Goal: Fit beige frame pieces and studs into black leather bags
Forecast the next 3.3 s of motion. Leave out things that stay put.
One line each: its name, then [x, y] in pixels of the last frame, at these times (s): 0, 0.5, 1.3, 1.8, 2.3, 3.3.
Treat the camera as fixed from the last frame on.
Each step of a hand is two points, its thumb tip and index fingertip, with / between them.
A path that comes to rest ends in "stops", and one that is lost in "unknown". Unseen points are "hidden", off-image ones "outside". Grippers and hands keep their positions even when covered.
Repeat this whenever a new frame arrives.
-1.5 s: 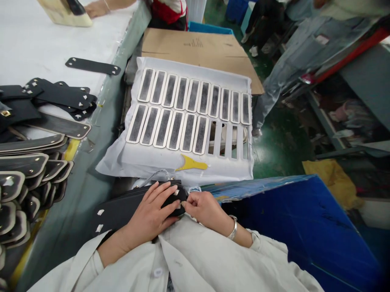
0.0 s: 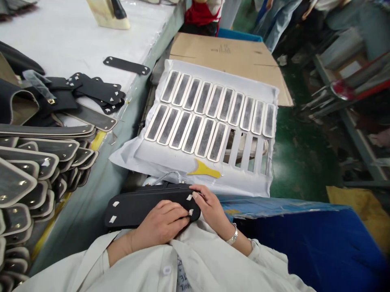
black leather bag: [152, 208] [155, 205] [140, 211] [141, 208] [140, 208] [129, 212]
left hand: [182, 221]/[187, 220] [142, 222]/[138, 211] [118, 228]/[116, 232] [134, 216]/[143, 231] [101, 221]/[103, 219] [98, 218]/[108, 204]
right hand: [195, 194]/[190, 189] [171, 210]/[169, 190] [157, 225]/[156, 195] [155, 226]/[152, 193] [140, 223]/[136, 191] [122, 228]/[113, 200]

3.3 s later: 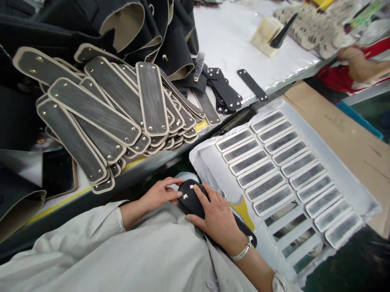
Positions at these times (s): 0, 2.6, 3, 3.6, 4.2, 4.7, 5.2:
black leather bag: [204, 209] [238, 234] [216, 224] [232, 238] [212, 197] [154, 182] outside
beige slotted frame: hidden hidden hidden hidden [235, 244] [225, 251] [225, 251]
left hand: [183, 193]/[185, 183] [236, 230]/[251, 237] [192, 207]/[213, 203] [226, 248]/[267, 232] [191, 187]/[194, 156] [123, 172]/[136, 138] outside

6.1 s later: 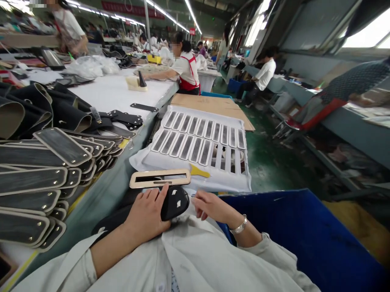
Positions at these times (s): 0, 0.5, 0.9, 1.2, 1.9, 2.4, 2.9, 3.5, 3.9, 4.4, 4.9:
black leather bag: [149, 211] [159, 209] [158, 206] [156, 208] [154, 209] [154, 210] [149, 207] [140, 213] [144, 218] [142, 220] [116, 203]
left hand: [166, 216]/[167, 186] [175, 194]/[177, 188] [178, 190]/[179, 192] [177, 191]/[176, 198] [177, 194]/[175, 199] [177, 196]/[175, 201] [124, 209]/[129, 197] [121, 221]/[122, 212] [124, 226]/[125, 218] [118, 230]/[124, 225] [102, 171]/[109, 166]
right hand: [191, 202]/[194, 206] [179, 206]/[185, 212] [181, 201]/[184, 211] [180, 204]/[184, 214] unknown

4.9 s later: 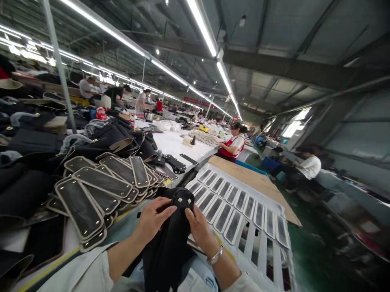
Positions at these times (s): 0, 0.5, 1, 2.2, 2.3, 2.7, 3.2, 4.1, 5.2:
black leather bag: [169, 239] [168, 238] [166, 238] [160, 229] [160, 227] [168, 220] [167, 225] [160, 220] [161, 220]
left hand: [175, 207]/[176, 205] [173, 203]/[173, 206] [172, 219]/[177, 188] [166, 202]/[171, 190] [165, 189]/[171, 190] [174, 190]/[176, 194] [173, 192]/[165, 200] [166, 195]/[162, 201] [167, 197]/[160, 208]
right hand: [187, 208]/[183, 206] [187, 203]/[181, 211] [185, 198]/[184, 211] [178, 190]/[178, 191] [180, 187]/[179, 190] [178, 187]/[176, 192] [177, 194]/[177, 197] [174, 193]/[175, 197] [175, 192]/[176, 196]

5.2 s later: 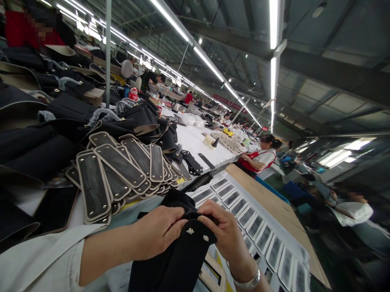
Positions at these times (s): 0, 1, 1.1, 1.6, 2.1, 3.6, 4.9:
black leather bag: [174, 253] [167, 258] [167, 259] [168, 261] [167, 262] [167, 263] [172, 263]
left hand: [188, 220]/[176, 233] [179, 225]/[171, 231] [179, 226]/[171, 231] [184, 227]/[174, 234] [181, 225]/[175, 231] [187, 223]/[178, 227] [191, 228]/[190, 218]

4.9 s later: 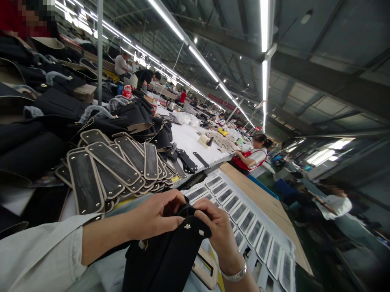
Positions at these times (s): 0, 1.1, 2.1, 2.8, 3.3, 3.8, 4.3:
black leather bag: [166, 253] [162, 257] [163, 263] [173, 258] [178, 265] [178, 262] [182, 263]
left hand: [184, 220]/[183, 211] [183, 218]/[182, 221] [183, 220]/[177, 223] [190, 214]/[198, 212] [186, 200]/[199, 212] [194, 219]/[197, 214] [199, 221]/[199, 216]
right hand: [196, 212]/[194, 216] [194, 216]/[192, 220] [196, 219]/[192, 221] [212, 214]/[204, 212] [207, 223]/[205, 230] [208, 230]/[212, 239] [213, 226]/[215, 235]

